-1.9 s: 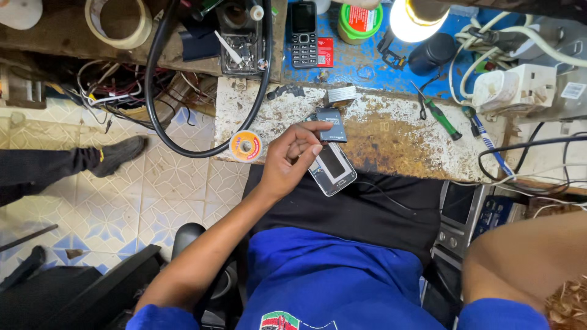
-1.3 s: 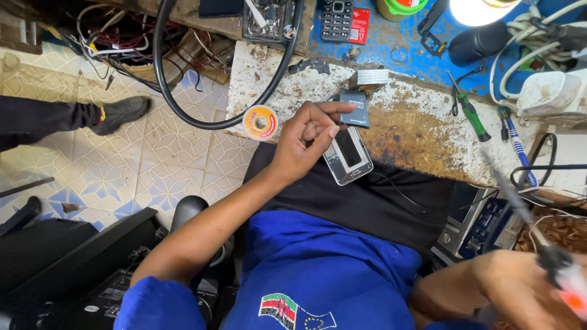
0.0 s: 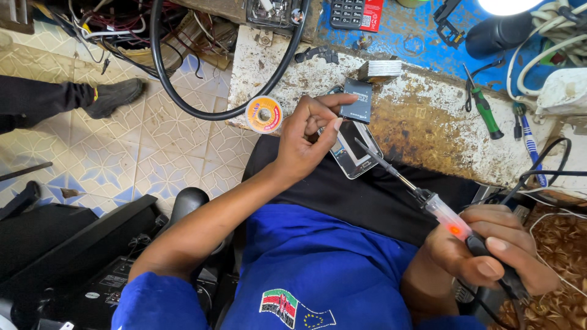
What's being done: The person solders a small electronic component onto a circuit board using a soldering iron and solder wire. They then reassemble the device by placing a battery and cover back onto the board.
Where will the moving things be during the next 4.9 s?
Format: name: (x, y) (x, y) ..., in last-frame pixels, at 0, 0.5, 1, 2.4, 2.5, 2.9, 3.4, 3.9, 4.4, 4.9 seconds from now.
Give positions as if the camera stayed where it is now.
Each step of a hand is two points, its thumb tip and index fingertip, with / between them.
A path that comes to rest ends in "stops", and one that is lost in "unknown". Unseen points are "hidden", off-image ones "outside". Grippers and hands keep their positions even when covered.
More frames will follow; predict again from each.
soldering iron with orange light: (442, 212) (429, 209) (447, 226) (387, 206) (387, 207) (386, 205) (386, 210) (384, 206) (380, 206) (386, 211)
right hand: (497, 269)/(499, 245) (462, 267)/(486, 249) (453, 250)/(497, 268) (381, 225)/(390, 224) (382, 225)/(391, 223) (381, 223)/(389, 222) (380, 227)/(389, 226) (377, 222)/(385, 223) (375, 220)/(377, 222) (380, 226)/(385, 230)

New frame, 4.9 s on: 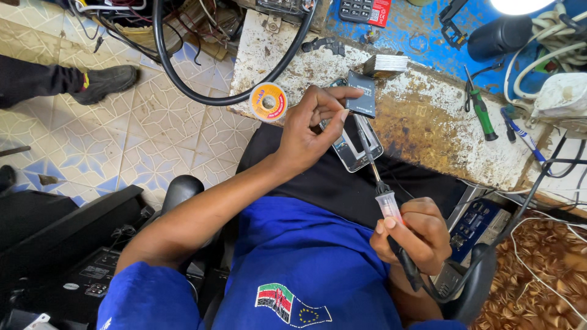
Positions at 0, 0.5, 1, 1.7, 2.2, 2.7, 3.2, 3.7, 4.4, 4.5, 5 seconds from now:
soldering iron with orange light: (388, 205) (388, 204) (390, 204) (398, 211) (516, 284) (503, 309) (483, 262) (482, 194) (469, 167) (468, 169) (451, 152)
flat dark grey phone battery: (360, 94) (361, 94) (361, 94) (362, 95) (363, 100) (366, 111) (370, 107) (373, 102) (374, 98) stops
opened smartphone with exposed circuit board: (353, 138) (353, 138) (353, 138) (353, 138) (353, 138) (353, 138) (353, 138) (353, 138) (353, 138) (353, 138) (346, 129)
left hand: (344, 114)/(336, 114) (344, 115)/(337, 115) (344, 117)/(335, 117) (345, 119)/(335, 121) (344, 119)/(335, 121) (348, 124)/(340, 128) (346, 128)/(341, 130) (347, 127)/(344, 127) (352, 126)/(352, 123) (349, 124)/(350, 120) (338, 119)/(354, 102)
right hand: (381, 220)/(387, 223) (381, 219)/(388, 222) (382, 220)/(392, 223) (390, 228)/(401, 229) (509, 303)/(530, 314) outside (480, 284)/(500, 282) (469, 209)/(491, 204) (455, 186)/(473, 178) (453, 186)/(473, 178) (411, 170)/(421, 157)

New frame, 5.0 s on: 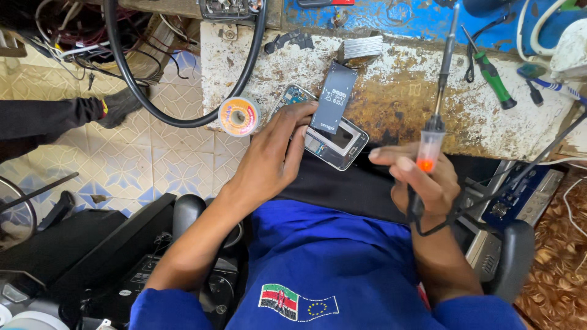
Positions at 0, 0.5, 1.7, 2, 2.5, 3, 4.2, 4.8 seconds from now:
soldering iron with orange light: (429, 147) (331, 94) (385, 121) (371, 135) (348, 161) (345, 164) (330, 128) (341, 128)
flat dark grey phone battery: (334, 97) (320, 102) (358, 148) (346, 160) (328, 181) (326, 185) (324, 144) (351, 131)
opened smartphone with exposed circuit board: (323, 128) (317, 128) (316, 126) (311, 122) (311, 122) (311, 122) (311, 122) (311, 117)
short thin wire: hidden hidden (341, 183) (317, 185) (296, 164) (283, 160) hidden (295, 145)
left hand: (303, 126)/(316, 106) (291, 125)/(299, 116) (289, 136)/(306, 125) (307, 175)/(311, 149) (304, 193)/(302, 180) (289, 184)/(296, 177) (273, 145)/(276, 136) (280, 146)/(284, 138)
right hand: (389, 171)/(395, 157) (337, 121)/(312, 117) (349, 161)/(350, 133) (341, 175)/(340, 149) (320, 196)/(313, 171) (315, 198)/(311, 173) (314, 155)/(299, 138) (331, 152)/(316, 144)

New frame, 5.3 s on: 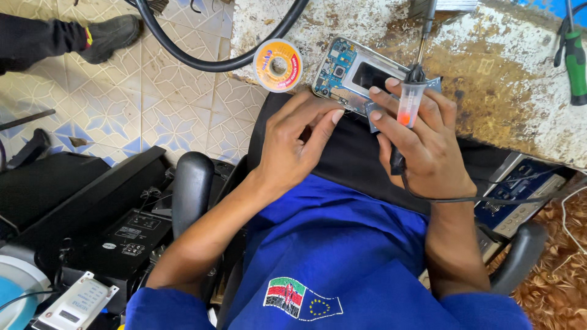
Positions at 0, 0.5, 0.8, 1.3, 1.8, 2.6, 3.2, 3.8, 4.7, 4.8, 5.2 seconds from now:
soldering iron with orange light: (410, 101) (406, 72) (390, 64) (399, 57) (400, 54) (399, 65) (414, 96) (447, 141) (399, 91) (402, 82) (393, 82)
flat dark grey phone battery: (404, 105) (407, 104) (407, 104) (407, 104) (407, 104) (408, 97) (391, 94) (387, 86) stops
opened smartphone with exposed circuit board: (365, 81) (363, 80) (362, 79) (359, 76) (352, 70) (356, 71) (362, 77) (363, 82) (364, 77) stops
left hand: (336, 114)/(343, 111) (335, 118)/(335, 122) (334, 121)/(334, 121) (331, 117)/(339, 115) (324, 115)/(323, 112) (330, 112)/(325, 119) (331, 107)/(325, 114) (329, 102)/(322, 113) (339, 113)/(329, 110) (340, 116)/(331, 113) (340, 123)/(333, 118)
right hand: (383, 127)/(375, 117) (347, 118)/(358, 105) (341, 108)/(346, 98) (345, 99)/(356, 92) (347, 91)/(356, 82) (362, 91)/(361, 84) (377, 133)/(379, 118) (440, 170)/(442, 149) (381, 105)/(379, 108) (368, 102)/(377, 102) (360, 107)/(374, 106)

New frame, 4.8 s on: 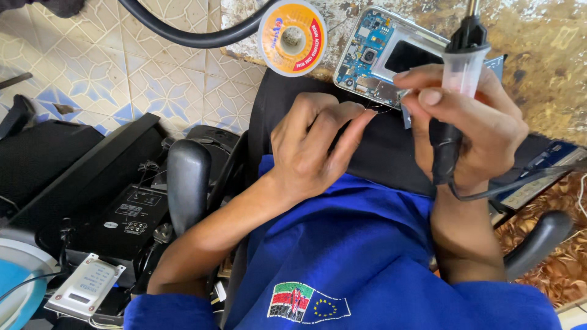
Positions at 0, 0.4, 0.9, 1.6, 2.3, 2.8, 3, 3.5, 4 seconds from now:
soldering iron with orange light: (462, 75) (448, 74) (440, 78) (478, 74) (485, 107) (540, 175) (539, 190) (484, 182) (465, 168)
flat dark grey phone battery: (459, 90) (459, 90) (459, 90) (437, 103) (445, 94) stops
left hand: (368, 114)/(357, 110) (369, 124)/(360, 117) (362, 128)/(361, 118) (355, 112)/(348, 107) (354, 97)/(345, 113) stops
right hand: (409, 100)/(422, 101) (397, 105)/(417, 105) (402, 118)/(419, 109) (421, 121)/(466, 98) (430, 147)/(465, 121) (504, 183)/(497, 157) (525, 218)/(522, 201) (478, 199)/(478, 182) (465, 185)/(477, 170)

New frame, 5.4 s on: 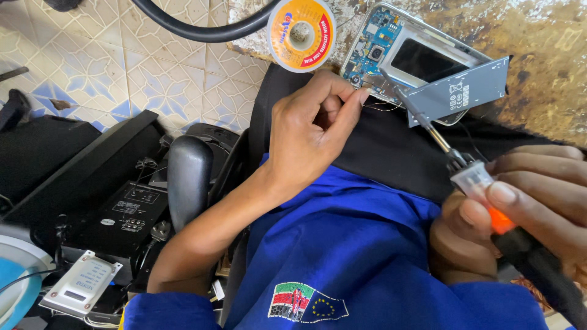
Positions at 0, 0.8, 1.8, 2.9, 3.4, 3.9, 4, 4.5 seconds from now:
soldering iron with orange light: (477, 185) (458, 167) (463, 166) (470, 170) stops
right hand: (474, 227)/(496, 194) (450, 183)/(481, 175) (453, 181)/(487, 176) (471, 184)/(505, 179) (468, 181)/(502, 179) stops

